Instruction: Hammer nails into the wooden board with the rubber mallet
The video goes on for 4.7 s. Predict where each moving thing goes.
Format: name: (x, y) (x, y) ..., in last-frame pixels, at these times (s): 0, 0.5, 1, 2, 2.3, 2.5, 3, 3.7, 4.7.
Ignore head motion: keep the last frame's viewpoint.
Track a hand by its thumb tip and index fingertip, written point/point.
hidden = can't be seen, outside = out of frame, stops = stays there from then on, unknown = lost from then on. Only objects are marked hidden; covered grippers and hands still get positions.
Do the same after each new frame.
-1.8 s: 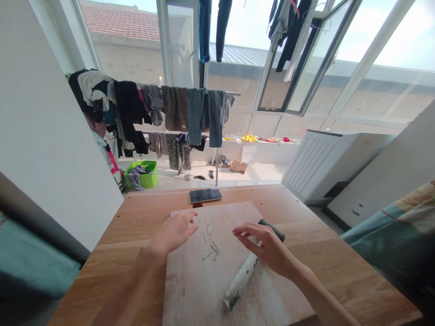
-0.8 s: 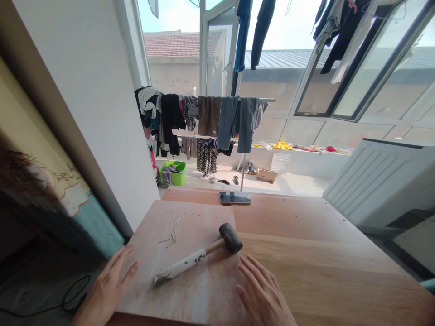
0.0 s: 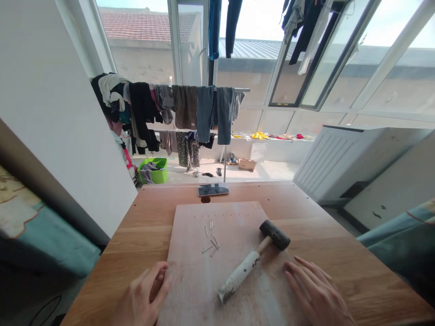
rubber mallet: (259, 252) (266, 251) (279, 259) (282, 240) (283, 238) (284, 232) (282, 228) (275, 229) (276, 228)
left hand: (166, 278)/(168, 272) (258, 280)/(253, 264) (242, 255)/(240, 257) (251, 209)/(253, 209) (252, 212)/(253, 213) (251, 215)/(254, 214) (251, 214)/(253, 215) (246, 211)/(245, 207) (243, 214)/(248, 215)
right hand: (287, 279)/(283, 266) (276, 281)/(273, 264) (273, 261)/(282, 274) (272, 243)/(269, 249) (277, 243)/(275, 250) (278, 233)/(274, 233) (275, 229)/(269, 233) (270, 230)/(263, 232) (270, 230)/(269, 240)

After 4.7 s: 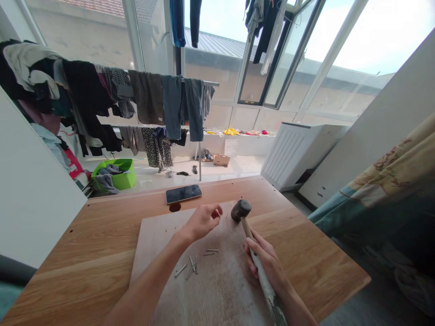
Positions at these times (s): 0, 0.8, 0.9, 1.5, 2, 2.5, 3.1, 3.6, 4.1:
rubber mallet: (251, 241) (252, 242) (252, 241) (240, 242) (255, 257) (254, 258) (255, 259) (255, 258) (242, 247)
steel nail: hidden hidden hidden hidden hidden (215, 250) (207, 215) stops
left hand: (217, 221)/(222, 220) (217, 218)/(218, 219) (217, 218)/(217, 219) (214, 219)/(218, 221) (213, 225)/(215, 221) (210, 254)/(211, 254) (207, 216)/(210, 212) (207, 219)/(211, 216) (207, 221)/(212, 213)
right hand: (245, 236)/(244, 247) (246, 245)/(248, 254) (247, 245)/(246, 251) (235, 247)/(233, 248) (251, 262)/(245, 257) (250, 263)/(245, 262) (250, 263)/(246, 264) (250, 263)/(246, 268) (238, 254)/(233, 250)

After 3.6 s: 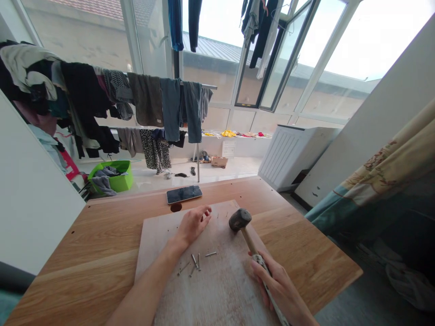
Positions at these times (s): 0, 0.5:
rubber mallet: (255, 254) (243, 244)
right hand: (251, 259)/(247, 265) (240, 250)/(235, 248)

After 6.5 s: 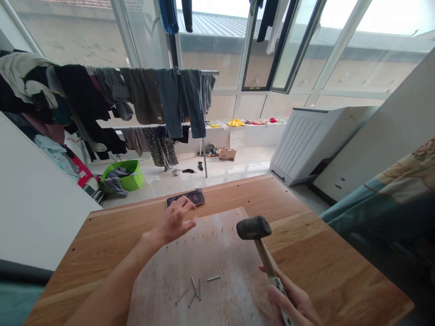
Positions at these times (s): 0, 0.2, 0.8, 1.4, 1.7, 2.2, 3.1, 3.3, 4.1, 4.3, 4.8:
rubber mallet: (270, 270) (270, 273) (268, 273) (268, 277) (267, 276) (262, 273) (239, 276) (245, 281) stops
steel nail: (213, 278) (215, 278) (201, 232) (204, 232) (204, 232) (203, 232) (202, 236) stops
left hand: (193, 216)/(194, 212) (205, 281)/(209, 279) (200, 235)/(204, 236) (199, 237)/(209, 228) (203, 235)/(211, 228) (202, 236)/(207, 229) (195, 260)/(200, 251) (186, 295)/(199, 295) (198, 300)/(205, 299) (198, 300)/(205, 305) (192, 235)/(194, 231)
right hand: (270, 284)/(257, 268) (269, 284)/(256, 266) (267, 286)/(255, 266) (266, 288)/(255, 267) (265, 289)/(255, 267) (260, 283)/(250, 264) (235, 290)/(232, 274) (245, 298)/(244, 276) stops

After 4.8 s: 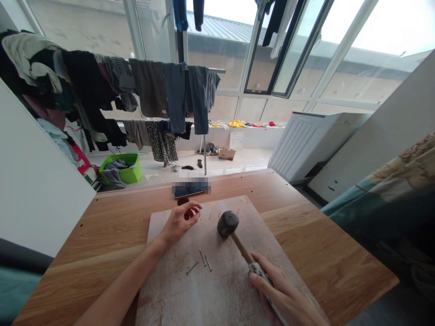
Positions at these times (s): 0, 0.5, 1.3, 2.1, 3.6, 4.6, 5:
rubber mallet: (250, 261) (247, 258) (223, 245) (244, 263) (217, 246) (231, 260) (231, 260)
steel nail: hidden hidden hidden hidden (201, 261) (197, 233) (195, 223)
left hand: (200, 215)/(202, 212) (200, 218)/(203, 218) (199, 221)/(203, 209) (201, 268)/(204, 267) (192, 222)/(197, 211) (204, 264)/(212, 263) (195, 229)/(202, 225)
right hand: (251, 273)/(246, 258) (234, 252)/(231, 253) (213, 236)/(211, 235) (237, 260)/(232, 253) (207, 239)/(203, 236) (221, 259)/(219, 252) (221, 258)/(218, 251)

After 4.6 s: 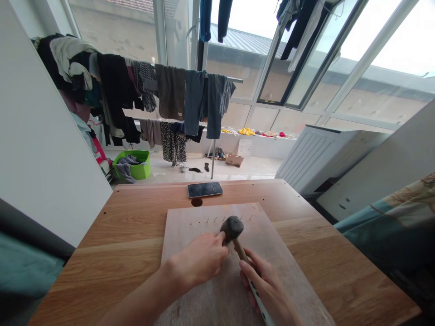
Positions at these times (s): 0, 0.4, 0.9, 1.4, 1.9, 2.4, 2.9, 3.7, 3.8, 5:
rubber mallet: (245, 263) (245, 263) (245, 264) (238, 251) (220, 246) (245, 264) stops
steel nail: (214, 231) (212, 222) (200, 217) (200, 219) stops
steel nail: (207, 265) (207, 265) (207, 265) (207, 265) (207, 265) (207, 265) (209, 267) (212, 270) (210, 265) (191, 219)
left hand: (218, 263)/(225, 263) (211, 228)/(218, 225) (201, 218)/(201, 218) (199, 222)/(203, 216) (196, 225)/(202, 214) (202, 260)/(213, 260) (211, 272)/(217, 280) (207, 264)/(211, 261) (208, 269)/(209, 263) (188, 222)/(193, 219)
right hand: (237, 260)/(231, 254) (237, 259)/(231, 252) (237, 259)/(232, 254) (230, 246)/(224, 242) (211, 243)/(207, 238) (238, 263)/(232, 256) stops

